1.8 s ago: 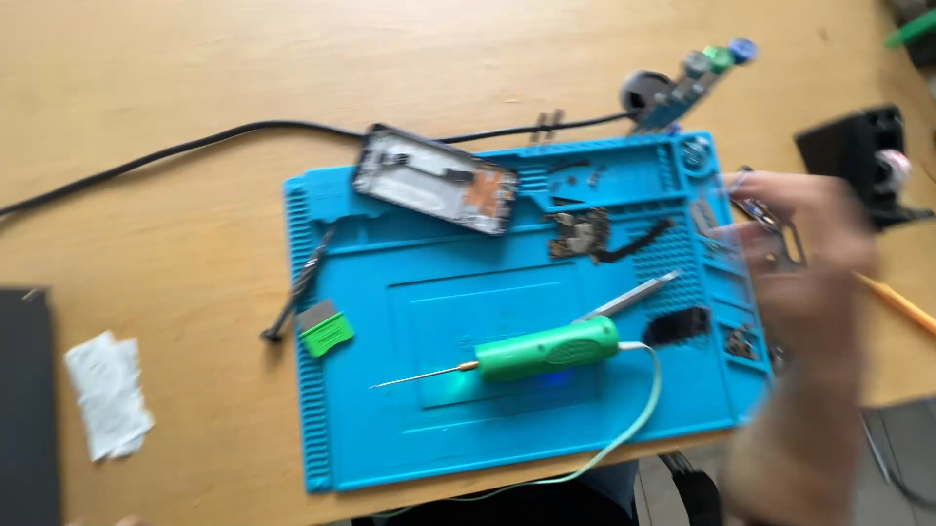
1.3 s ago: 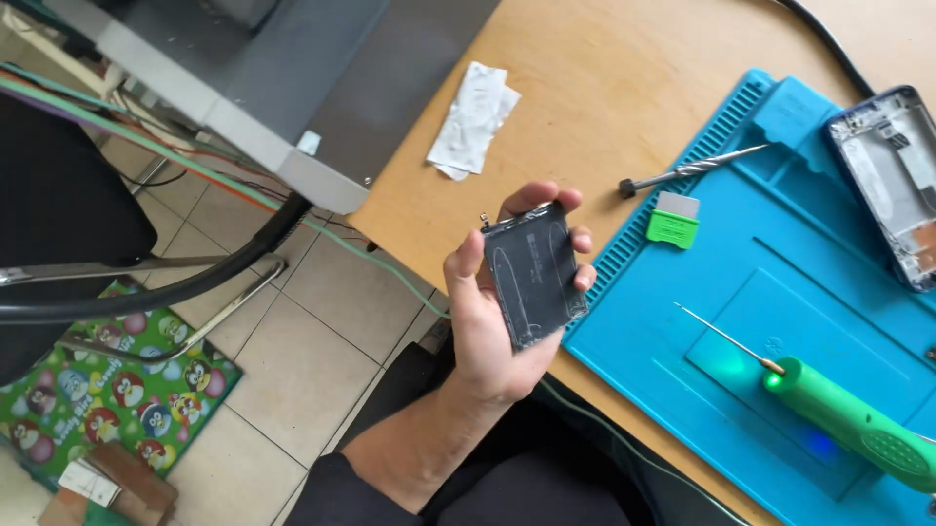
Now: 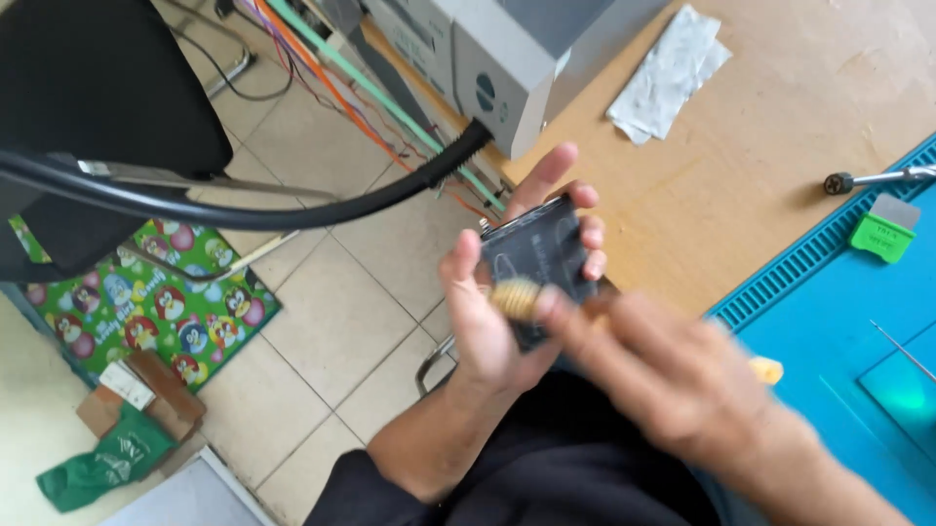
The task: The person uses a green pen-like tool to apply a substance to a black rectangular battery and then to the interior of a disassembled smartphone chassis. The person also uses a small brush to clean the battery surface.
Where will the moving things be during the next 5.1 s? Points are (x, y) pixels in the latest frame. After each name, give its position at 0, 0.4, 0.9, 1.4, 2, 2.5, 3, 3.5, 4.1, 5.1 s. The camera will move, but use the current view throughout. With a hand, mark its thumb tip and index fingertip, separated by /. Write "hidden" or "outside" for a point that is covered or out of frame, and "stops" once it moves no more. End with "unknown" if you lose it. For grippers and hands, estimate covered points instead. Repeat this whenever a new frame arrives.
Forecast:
black rectangular phone battery: (538, 267) (530, 268) (580, 293) (721, 340) (736, 304) (745, 308) (745, 197) (757, 188) (771, 177) (771, 177)
green pen-like tool with metal tip: (907, 355) (907, 355) (907, 355) (907, 355) (907, 355) (907, 355) (907, 355) (907, 355) (907, 355) outside
small yellow brush: (622, 324) (633, 296) (716, 445) (713, 426) (763, 393) (775, 337) outside outside outside outside
left hand: (467, 232)/(569, 152) (452, 248)/(541, 146) (508, 258)/(607, 204) (697, 363)/(810, 295) (682, 280)/(798, 219) (675, 299)/(772, 216) (793, 208)/(803, 131) outside outside outside
right hand: (598, 347)/(556, 300) (629, 282)/(580, 258) (673, 412)/(672, 376) (693, 432)/(687, 378) (753, 400)/(736, 376) (746, 353)/(735, 347) unknown

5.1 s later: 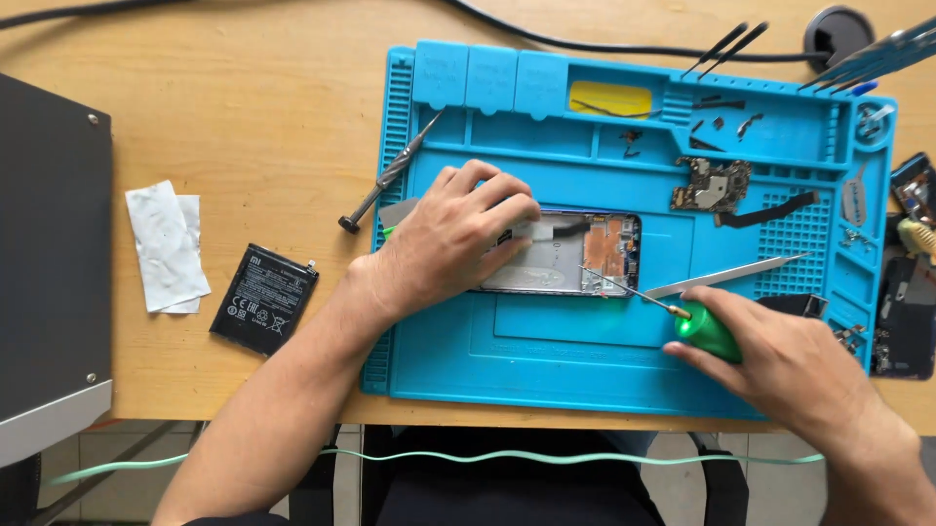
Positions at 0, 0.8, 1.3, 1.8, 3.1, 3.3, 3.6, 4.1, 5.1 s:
green pen-like tool with metal tip: (708, 330) (711, 318) (704, 315) (691, 318) (682, 326) (685, 323) (684, 328) stops
left hand: (529, 237)/(531, 216) (515, 323)/(542, 215) stops
right hand: (675, 359)/(686, 291) (685, 345)/(693, 290) (680, 342)/(683, 289) (669, 343)/(671, 291) (658, 350)/(657, 289) (661, 347)/(664, 285) (659, 349)/(662, 289) (665, 351)/(664, 289) (668, 350)/(667, 290)

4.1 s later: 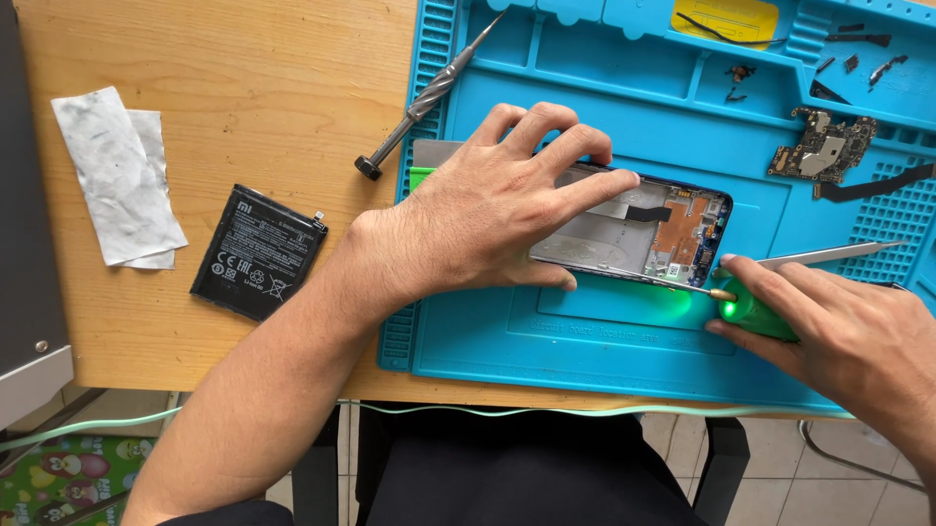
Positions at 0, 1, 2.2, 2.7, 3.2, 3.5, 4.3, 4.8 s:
disassembled smartphone chassis: (616, 225) (617, 225) (619, 227) (618, 226) (623, 225) (635, 226) (652, 234) (650, 235)
left hand: (566, 288)/(625, 176) (567, 289)/(628, 176) (569, 290)/(628, 176) (568, 290)/(626, 177) (582, 285)/(629, 176) (604, 256)/(646, 175) (625, 197)/(644, 187) (620, 198)/(641, 185)
right hand: (720, 329)/(735, 263) (723, 328)/(737, 264) (718, 334)/(732, 269) (719, 333)/(733, 268) (723, 329)/(741, 260) (722, 322)/(754, 253) (726, 331)/(744, 270) (721, 331)/(741, 269)

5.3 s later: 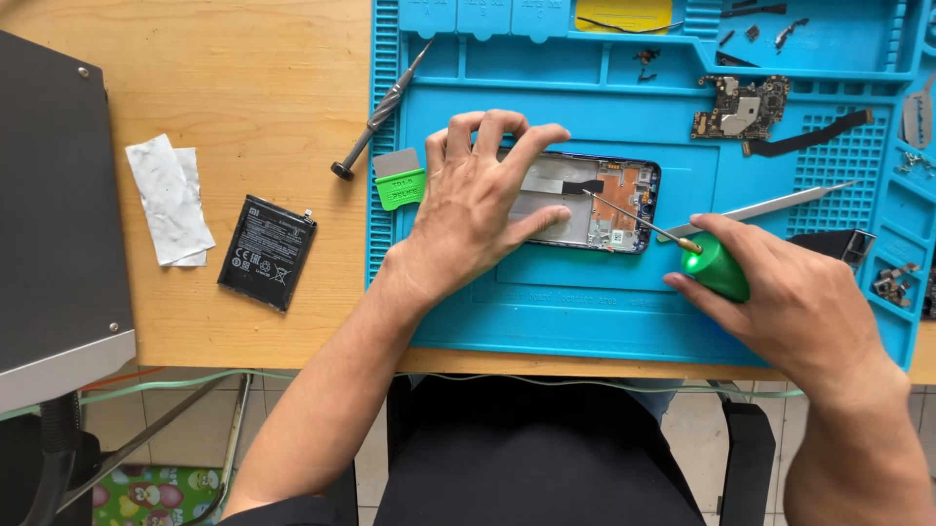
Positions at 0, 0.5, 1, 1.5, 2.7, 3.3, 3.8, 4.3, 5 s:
green pen-like tool with metal tip: (717, 267) (703, 360) (616, 488) outside hidden hidden outside outside (798, 417)
left hand: (567, 218)/(560, 142) (312, 372)/(320, 381) outside outside (336, 438)/(351, 427) (343, 330)/(347, 331) (150, 508)/(147, 525) (528, 292)/(546, 245) (634, 96)/(663, 30)
right hand: (678, 285)/(700, 222) (663, 388)/(671, 312) (593, 515)/(581, 448) outside unknown

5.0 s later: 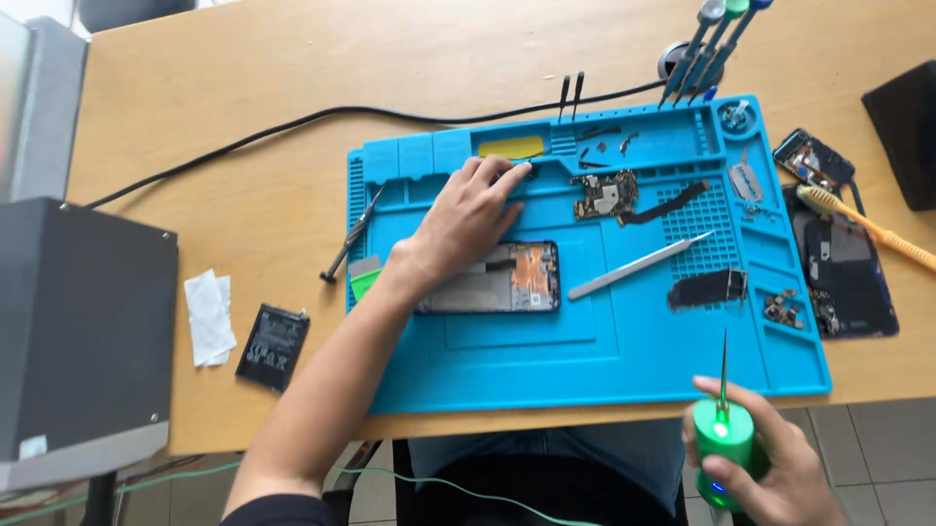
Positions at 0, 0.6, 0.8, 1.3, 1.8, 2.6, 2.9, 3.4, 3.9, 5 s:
green pen-like tool with metal tip: (724, 446) (640, 333) (645, 336) (672, 395) (648, 319) (610, 347) (603, 346) (594, 345) (575, 349) (561, 353)
thin black wire: hidden (511, 153) (528, 153) (519, 137) (509, 120) (480, 132) hidden hidden hidden hidden
left hand: (521, 204)/(527, 162) (497, 194)/(501, 153) (516, 183)/(516, 158) (501, 156)/(520, 135) (512, 153)/(516, 154) (412, 332)/(412, 221) (416, 331)/(423, 233) stops
right hand: (707, 459)/(701, 380) (620, 345)/(605, 299) (626, 343)/(611, 300) (641, 421)/(639, 368) (634, 317)/(610, 294) (589, 382)/(608, 336) (587, 380)/(607, 337) (579, 377)/(596, 333) (556, 375)/(586, 337) (543, 382)/(569, 339)

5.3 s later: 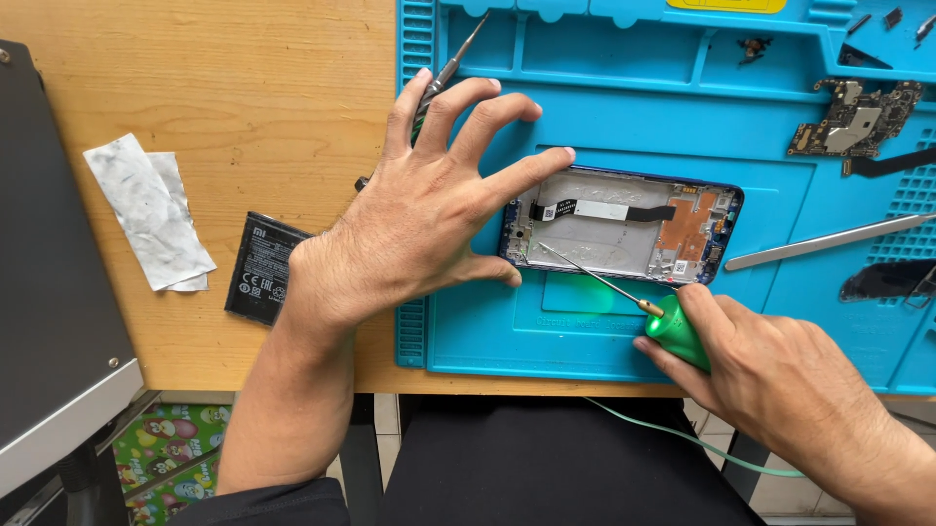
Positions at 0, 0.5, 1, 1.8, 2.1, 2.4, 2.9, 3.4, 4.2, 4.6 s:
green pen-like tool with metal tip: (679, 330) (679, 332) (672, 333) (791, 336) (779, 350) (764, 353) (747, 333) (736, 332) (729, 330) (728, 329)
disassembled smartphone chassis: (622, 225) (623, 226) (621, 225) (618, 233) (620, 248) stops
gray metal precision screwdriver: (431, 92) (431, 92) (431, 92) (428, 107) (433, 115) stops
right hand: (645, 358)/(693, 315) (645, 358)/(693, 318) (639, 359)/(684, 312) (762, 371)/(784, 249) (753, 412)/(770, 268) (747, 406)/(732, 293) (711, 364)/(749, 318) (699, 359)/(755, 327) stops

